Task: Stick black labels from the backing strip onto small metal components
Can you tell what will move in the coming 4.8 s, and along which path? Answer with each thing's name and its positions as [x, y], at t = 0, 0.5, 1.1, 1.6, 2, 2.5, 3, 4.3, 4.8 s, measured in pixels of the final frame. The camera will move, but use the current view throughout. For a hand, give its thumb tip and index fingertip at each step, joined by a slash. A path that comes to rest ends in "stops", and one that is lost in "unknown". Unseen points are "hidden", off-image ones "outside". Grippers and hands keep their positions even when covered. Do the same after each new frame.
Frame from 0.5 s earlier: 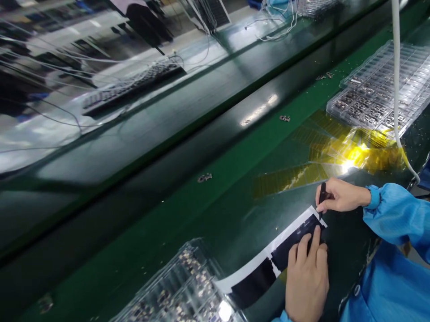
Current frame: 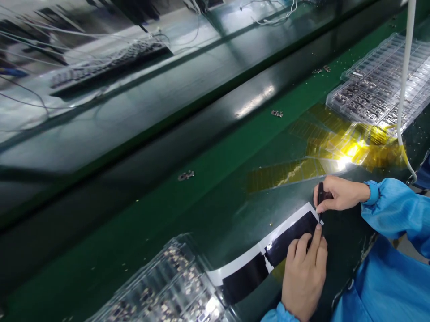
white backing strip with black labels: [266, 257] [266, 257] [266, 257] [266, 257] [266, 257] [266, 257] [266, 250] [269, 265] [269, 265]
small metal component: [186, 175] [186, 175] [186, 175] [186, 175] [186, 175] [186, 175] [186, 175] [183, 160] outside
left hand: [321, 251]/[323, 241] [320, 251]/[323, 239] [319, 250]/[323, 238] [319, 250]/[324, 238] [319, 249]/[324, 237] [319, 248]/[325, 239] [289, 259]/[296, 243] outside outside
right hand: [317, 212]/[317, 210] [317, 213]/[318, 211] [317, 215]/[318, 213] [318, 213]/[321, 211] [318, 215]/[319, 214] [317, 212]/[319, 207] [317, 205]/[319, 199] [169, 174]/[174, 161] [130, 321]/[141, 300]

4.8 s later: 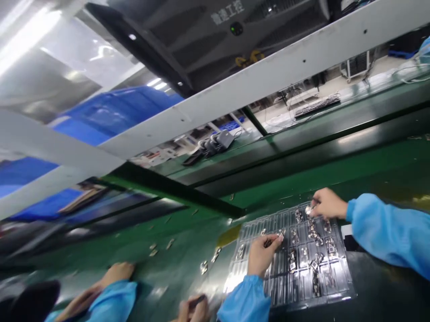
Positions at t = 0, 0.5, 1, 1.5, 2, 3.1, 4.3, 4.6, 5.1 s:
black tweezers: hidden hidden hidden hidden outside [410, 207] stops
white backing strip with black labels: [349, 238] [398, 240] [400, 240] outside outside outside outside stops
small black and silver metal component: [267, 242] [293, 225] [333, 198] hidden hidden hidden hidden hidden hidden
right hand: [311, 215]/[314, 210] [353, 251]/[345, 228] [391, 270]/[391, 271] outside outside [403, 214]/[406, 213] [404, 216]/[405, 216] stops

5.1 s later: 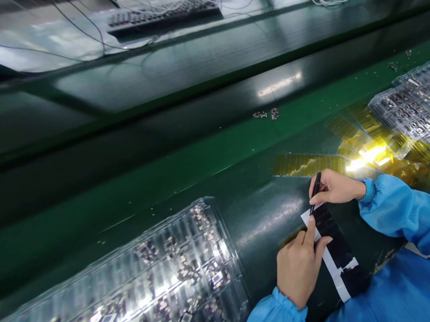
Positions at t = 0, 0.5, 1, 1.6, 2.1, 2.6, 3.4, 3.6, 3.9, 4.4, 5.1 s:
black tweezers: [315, 191] [318, 182] [310, 200] [308, 194] [314, 189] [313, 191] [312, 191] [313, 191] [313, 192] [315, 195] [320, 186]
small black and silver metal component: hidden hidden [275, 227] [283, 216] [288, 208] [292, 207] [291, 208] [292, 208] [293, 209] [293, 210] [292, 214]
left hand: [327, 238]/[314, 218] [319, 242]/[312, 223] [257, 207]/[277, 195] [285, 218]/[288, 208] [294, 211]/[294, 203] [295, 211]/[296, 205] [292, 211]/[297, 203] [292, 211]/[297, 203] [292, 211]/[298, 205] [292, 212]/[297, 208] [291, 214]/[295, 209]
right hand: [308, 209]/[312, 202] [309, 193]/[312, 189] [306, 201]/[308, 202] [305, 196]/[307, 197] [303, 191]/[305, 193] [299, 195]/[302, 199] [298, 197]/[300, 199] [298, 197]/[300, 199] [299, 198]/[301, 200] [301, 204]/[300, 202] [307, 191]/[305, 190]

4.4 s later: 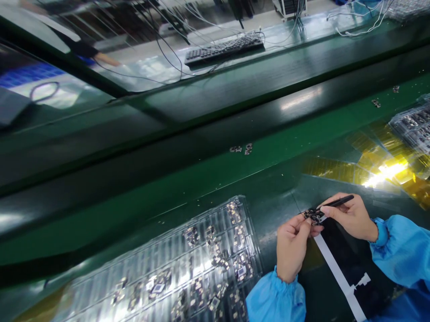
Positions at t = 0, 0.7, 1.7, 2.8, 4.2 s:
black tweezers: [335, 203] [341, 195] [336, 193] [334, 191] [333, 190]
small black and silver metal component: [313, 216] [312, 220] [312, 206] stops
left hand: [313, 218]/[316, 215] [312, 219]/[314, 215] [316, 208]/[315, 203] stops
right hand: [322, 210]/[321, 208] [329, 198]/[327, 198] [323, 196]/[322, 196] [322, 196]/[322, 196] [321, 192]/[323, 194]

